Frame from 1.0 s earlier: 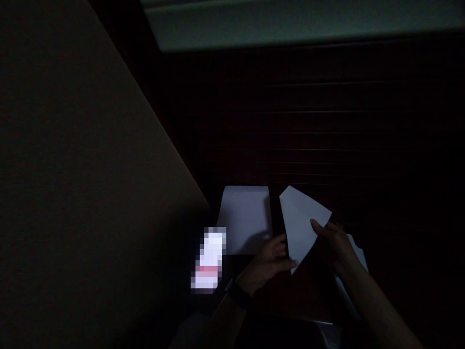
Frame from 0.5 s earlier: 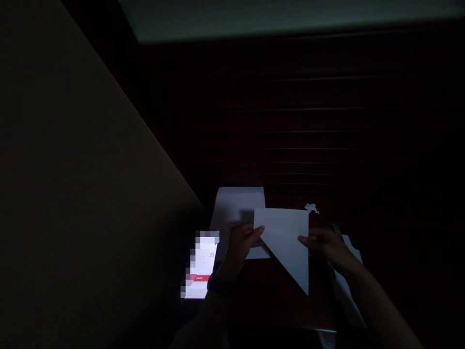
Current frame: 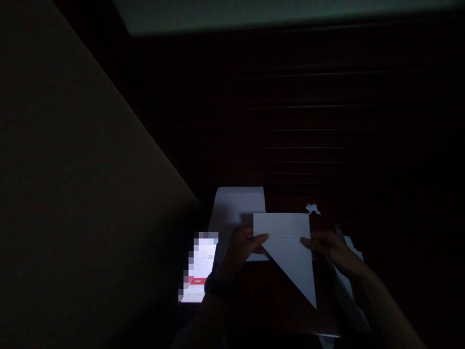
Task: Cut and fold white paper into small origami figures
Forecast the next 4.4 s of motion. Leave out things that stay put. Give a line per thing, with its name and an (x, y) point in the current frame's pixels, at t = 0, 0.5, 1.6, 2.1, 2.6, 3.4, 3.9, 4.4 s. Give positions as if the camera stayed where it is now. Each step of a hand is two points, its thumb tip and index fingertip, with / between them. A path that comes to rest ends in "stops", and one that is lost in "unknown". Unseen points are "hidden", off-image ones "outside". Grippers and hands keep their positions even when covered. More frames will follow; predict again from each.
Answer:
white paper folded into a pointed shape: (289, 246) (297, 262) (293, 264) (289, 249) (294, 216) (301, 311) (286, 326) (290, 319)
left hand: (268, 235)/(269, 234) (275, 249)/(277, 246) (271, 247)/(269, 237) (268, 236)/(271, 230) (280, 239)/(286, 246) outside/(263, 329) outside/(265, 345) outside/(262, 344)
right hand: (303, 240)/(301, 247) (300, 249)/(294, 241) (302, 247)/(294, 245) (303, 242)/(294, 239) (307, 224)/(302, 218) (273, 331)/(271, 299) (289, 298)/(282, 271) (282, 315)/(279, 307)

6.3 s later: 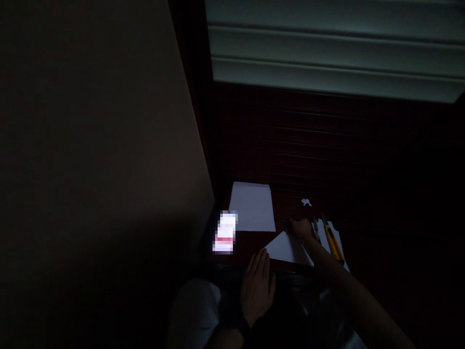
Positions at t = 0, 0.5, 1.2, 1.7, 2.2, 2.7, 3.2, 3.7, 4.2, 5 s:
white paper folded into a pointed shape: (288, 249) (290, 249) (291, 249) (293, 253) (297, 249) (297, 237) (281, 202) (289, 209) (294, 212) (302, 217)
left hand: (273, 276)/(273, 254) (265, 285)/(264, 262) (267, 287)/(265, 263) (266, 284)/(267, 263) (289, 253)/(284, 239) (299, 223)/(286, 230) (278, 199)/(279, 197) (280, 200)/(280, 202) (286, 204)/(284, 201) (283, 203)/(285, 204)

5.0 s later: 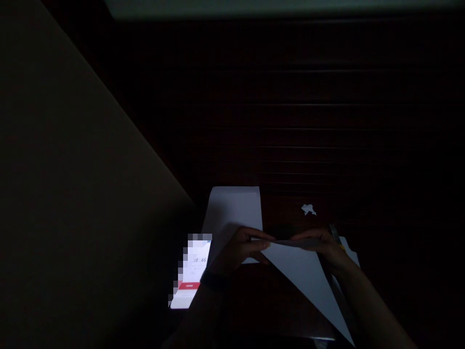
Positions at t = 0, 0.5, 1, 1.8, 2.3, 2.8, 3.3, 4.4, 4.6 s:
white paper folded into a pointed shape: (305, 269) (306, 260) (296, 255) (294, 256) (297, 252) (297, 253) (295, 246) (264, 237) (277, 246)
left hand: (270, 245)/(274, 240) (263, 236)/(264, 236) (265, 231)/(266, 231) (257, 227)/(265, 222) (262, 229)/(266, 230) (261, 228)/(263, 228) (267, 235)/(273, 234) (259, 220)/(261, 220) (277, 236)/(276, 235)
right hand: (301, 247)/(294, 238) (303, 238)/(298, 231) (299, 234)/(294, 227) (300, 238)/(294, 228) (302, 234)/(297, 227) (301, 235)/(296, 228) (299, 238)/(295, 232) (287, 257)/(279, 228) (303, 231)/(290, 219)

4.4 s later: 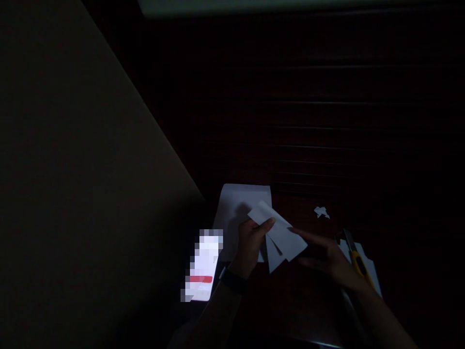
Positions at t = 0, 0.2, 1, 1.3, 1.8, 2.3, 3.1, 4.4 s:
white paper folded into a pointed shape: (278, 238) (291, 248) (303, 263) (302, 263) (299, 265) (299, 268) (294, 263) (300, 266)
left hand: (273, 221)/(275, 221) (292, 238)/(290, 237) (304, 252)/(307, 255) (306, 249)/(305, 250) (303, 246)/(304, 252) (303, 248)/(306, 254) (293, 241)/(295, 249) (295, 243)/(290, 260)
right hand: (302, 261)/(294, 230) (320, 235)/(306, 222) (310, 241)/(303, 240) (306, 235)/(298, 234) (308, 235)/(301, 234) (306, 234)/(302, 231) (303, 234)/(296, 238) (309, 245)/(302, 243)

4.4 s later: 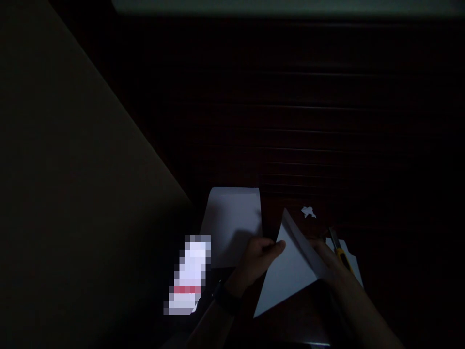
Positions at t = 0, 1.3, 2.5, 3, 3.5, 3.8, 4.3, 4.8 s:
white paper folded into a pointed shape: (288, 267) (276, 274) (272, 261) (281, 279) (283, 276) (282, 276) (282, 276) (279, 266)
left hand: (284, 244)/(279, 262) (278, 245)/(279, 250) (268, 232)/(269, 236) (265, 234)/(266, 234) (266, 241)/(264, 239) (270, 243)/(267, 242) (271, 239)/(269, 240) (261, 232)/(259, 232)
right hand: (297, 245)/(290, 243) (287, 251)/(289, 260) (288, 245)/(290, 260) (292, 264)/(305, 276) (304, 262)/(311, 275) (303, 244)/(298, 245) (287, 251)/(290, 264) (304, 249)/(306, 261)

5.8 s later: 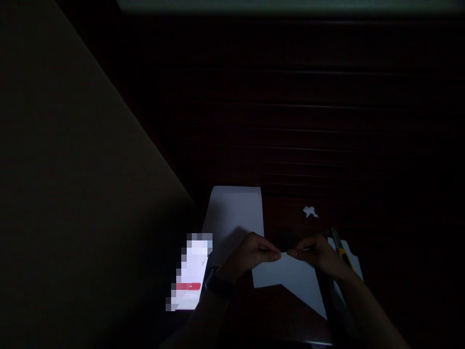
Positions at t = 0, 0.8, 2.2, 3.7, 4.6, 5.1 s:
white paper folded into a pointed shape: (294, 275) (296, 266) (285, 273) (293, 271) (285, 246) (297, 261)
left hand: (281, 257)/(284, 257) (275, 242)/(276, 241) (273, 254)/(275, 256) (278, 251)/(280, 254) (263, 234)/(266, 236) (253, 252)/(252, 250)
right hand: (293, 252)/(296, 260) (299, 244)/(305, 254) (290, 254)/(290, 261) (293, 252)/(290, 258) (303, 232)/(298, 231) (306, 240)/(313, 253)

